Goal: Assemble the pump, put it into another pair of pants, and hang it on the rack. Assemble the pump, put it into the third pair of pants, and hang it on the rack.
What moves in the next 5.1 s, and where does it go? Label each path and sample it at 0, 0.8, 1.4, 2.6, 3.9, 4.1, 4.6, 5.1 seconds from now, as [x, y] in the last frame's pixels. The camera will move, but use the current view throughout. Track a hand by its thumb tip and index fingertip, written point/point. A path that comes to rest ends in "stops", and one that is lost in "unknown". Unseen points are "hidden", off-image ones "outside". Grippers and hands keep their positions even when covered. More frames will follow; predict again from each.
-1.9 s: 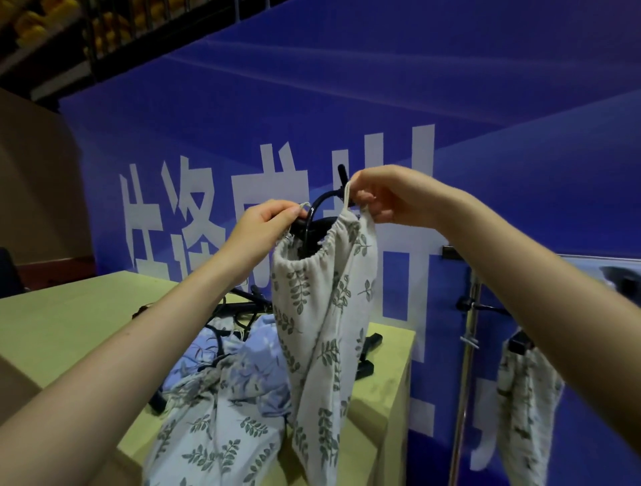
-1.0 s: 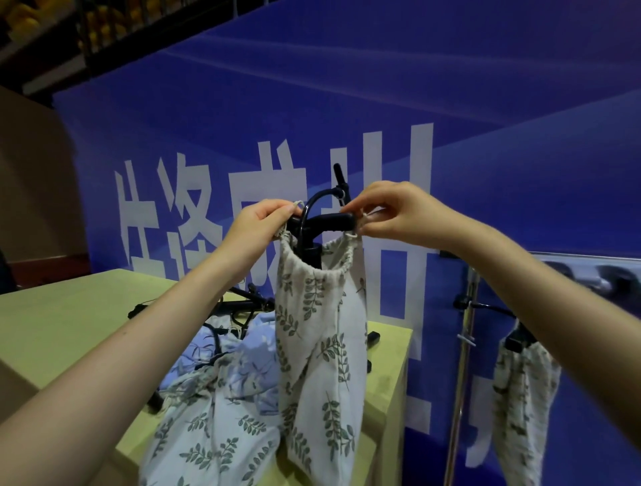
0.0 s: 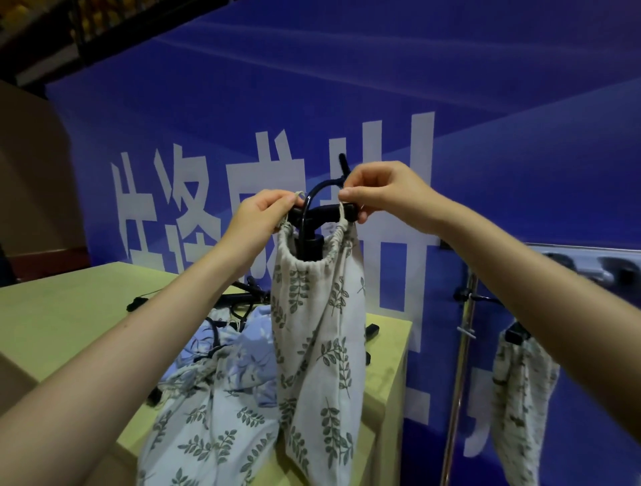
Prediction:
white leaf-print drawstring bag: [320, 356] [385, 327] [526, 407] [558, 425] [592, 412] [594, 421] [568, 418] [568, 418]
black hand pump: [311, 243] [369, 202] [489, 271] [524, 317] [583, 323] [587, 342] [593, 335] [593, 335]
left hand: [295, 194]/[308, 200] [368, 132]/[387, 144] [487, 202]/[517, 206] [526, 274]/[542, 277] [578, 276]/[587, 292] [573, 301]/[573, 305] [458, 318]/[451, 343] [267, 321]/[268, 330]
right hand: [338, 194]/[340, 200] [378, 133]/[389, 144] [513, 209]/[513, 210] [535, 261]/[536, 260] [601, 279]/[599, 288] [598, 294]/[594, 307] [500, 275]/[493, 291] [320, 333]/[319, 348]

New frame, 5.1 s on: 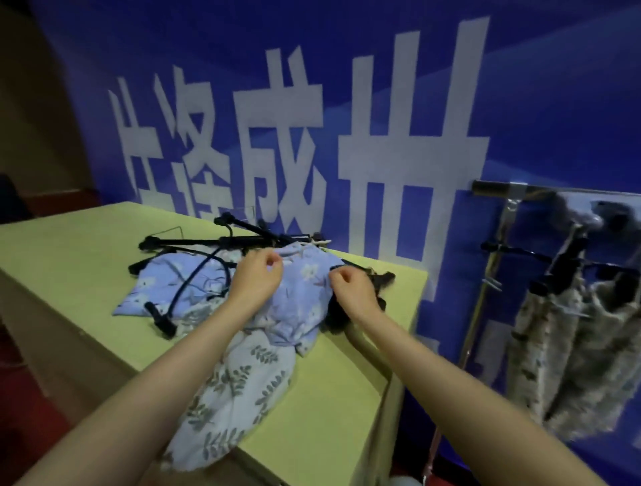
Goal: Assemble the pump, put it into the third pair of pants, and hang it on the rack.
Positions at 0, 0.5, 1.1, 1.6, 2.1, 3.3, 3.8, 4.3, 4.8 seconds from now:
blue floral drawstring bag: [298, 296] [292, 275] [285, 263] [306, 233] [287, 252] [280, 261] [285, 264] [287, 259] [306, 269]
left hand: [279, 261]/[279, 271] [270, 231]/[274, 242] [256, 235]/[263, 233] [275, 226]/[282, 232] [275, 228]/[286, 239] [250, 225]/[263, 232] [276, 239]/[276, 250] [267, 235]/[274, 238] [286, 239]/[285, 246]
right hand: [334, 276]/[332, 290] [334, 272]/[331, 270] [311, 219]/[300, 226] [348, 205]/[343, 201] [292, 230]/[282, 228] [270, 255]/[282, 239] [306, 232]/[301, 248] [315, 232]/[302, 230] [370, 237]/[368, 244]

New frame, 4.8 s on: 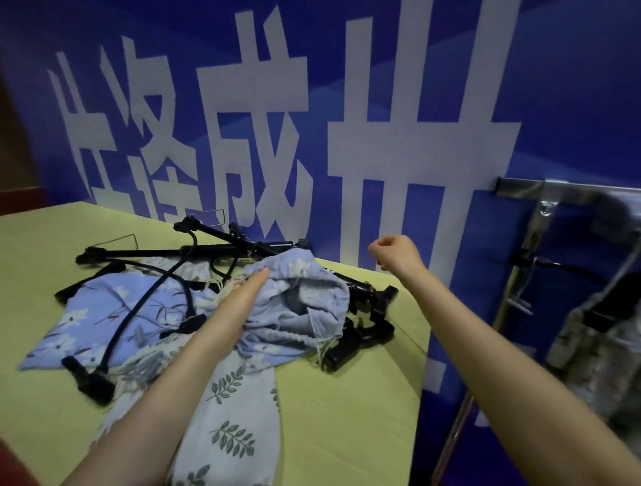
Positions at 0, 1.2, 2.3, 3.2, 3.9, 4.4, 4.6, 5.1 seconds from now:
blue floral drawstring bag: [293, 306] [287, 302] [264, 304] [255, 307] [265, 339] [259, 343] [261, 343] [265, 337]
black hand pump: [335, 278] [335, 278] [335, 278] [335, 278] [335, 278] [276, 259] [283, 253] [316, 174]
left hand: [265, 260]/[266, 264] [255, 254]/[259, 266] [239, 257]/[259, 271] [204, 233]/[217, 230] [228, 308]/[238, 323] [232, 309]/[232, 330] [233, 311]/[227, 335] [232, 316]/[231, 337]
right hand: [373, 250]/[370, 258] [347, 210]/[339, 228] [279, 291]/[279, 284] [287, 290]/[279, 305] [336, 266]/[342, 268] [308, 278]/[335, 278] [309, 262]/[331, 275] [353, 216]/[362, 232]

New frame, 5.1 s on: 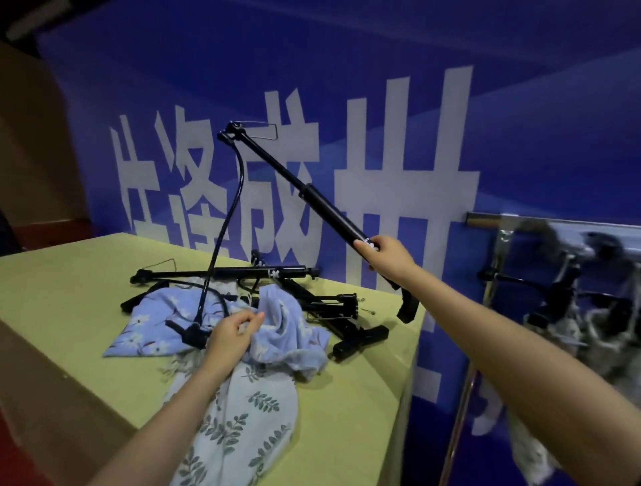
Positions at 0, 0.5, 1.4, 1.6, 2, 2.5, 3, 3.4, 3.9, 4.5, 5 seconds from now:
black hand pump: [325, 210] [352, 166] [389, 218] [381, 221] [338, 220] [333, 223] [333, 236] [337, 249] [325, 250] [328, 250] [332, 254]
left hand: [261, 317]/[261, 332] [281, 234]/[282, 230] [334, 126]/[352, 143] [329, 119]/[347, 136] [295, 136]/[314, 154] [303, 162]/[321, 174] [302, 148]/[316, 158] [303, 183]/[318, 191] [266, 156]/[268, 166] [297, 189]/[295, 158] [294, 135]/[295, 136]
right hand: [353, 241]/[361, 253] [363, 218]/[361, 239] [380, 277]/[376, 291] [372, 276]/[370, 297] [338, 276]/[341, 295] [333, 266]/[335, 287] [330, 280]/[332, 299] [329, 278]/[325, 295] [324, 278]/[323, 297] [324, 280]/[322, 299] [326, 283]/[326, 301]

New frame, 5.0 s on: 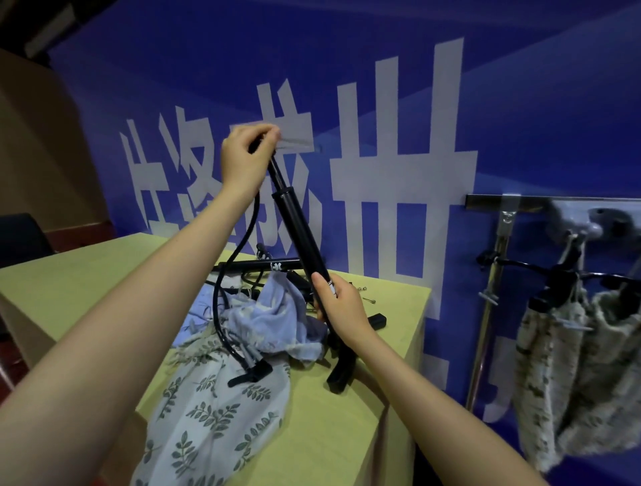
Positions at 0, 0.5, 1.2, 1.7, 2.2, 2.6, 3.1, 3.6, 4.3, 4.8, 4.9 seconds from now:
black hand pump: [306, 246] [305, 262] [294, 191] [245, 208] [244, 195] [236, 220] [236, 210] [227, 212] [230, 221] [236, 226] [239, 227]
left hand: [272, 128]/[275, 129] [279, 183]/[279, 167] [246, 137]/[273, 151] [217, 142]/[228, 155] [233, 143]/[231, 149] [218, 151]/[215, 164] [204, 168]/[194, 168] [191, 169]/[185, 173] [195, 178]/[192, 182] [202, 180]/[198, 184] [208, 182]/[204, 186]
right hand: [313, 274]/[314, 292] [313, 275]/[313, 294] [299, 186]/[283, 221] [304, 228]/[300, 233] [271, 241]/[276, 268] [299, 231]/[302, 249] [300, 257]/[310, 292] [297, 258]/[301, 283] [300, 267]/[317, 295] [307, 273]/[329, 296] [312, 276]/[339, 299]

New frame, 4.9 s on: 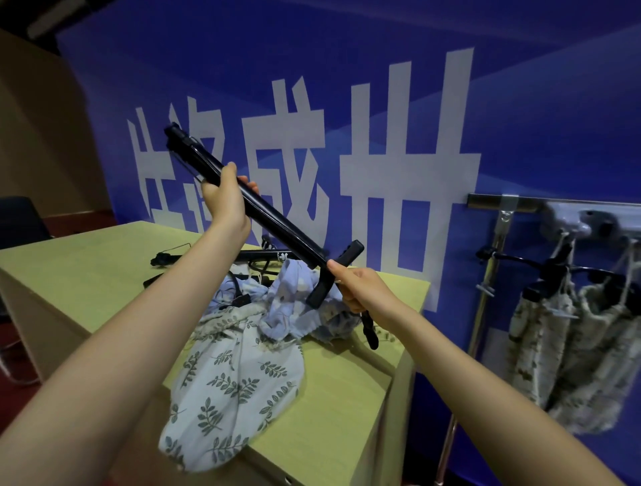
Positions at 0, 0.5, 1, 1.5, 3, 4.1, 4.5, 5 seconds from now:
blue floral drawstring bag: [298, 306] [298, 306] [298, 306] [298, 306] [298, 306] [332, 308] [328, 303] [324, 294]
black hand pump: [262, 212] [274, 222] [286, 228] [312, 232] [335, 256] [395, 298] [395, 311] [364, 278]
left hand: [235, 170]/[230, 173] [246, 178]/[240, 179] [263, 184]/[260, 189] [254, 176]/[260, 200] [281, 207]/[307, 208] [329, 312]/[311, 301] [307, 234]/[318, 242] [333, 215]/[337, 226]
right hand: [329, 261]/[352, 283] [335, 270]/[345, 291] [340, 274]/[333, 287] [379, 261]/[361, 270] [342, 263]/[340, 240] [373, 259]/[372, 283] [376, 288]/[374, 309] [343, 276]/[357, 275]

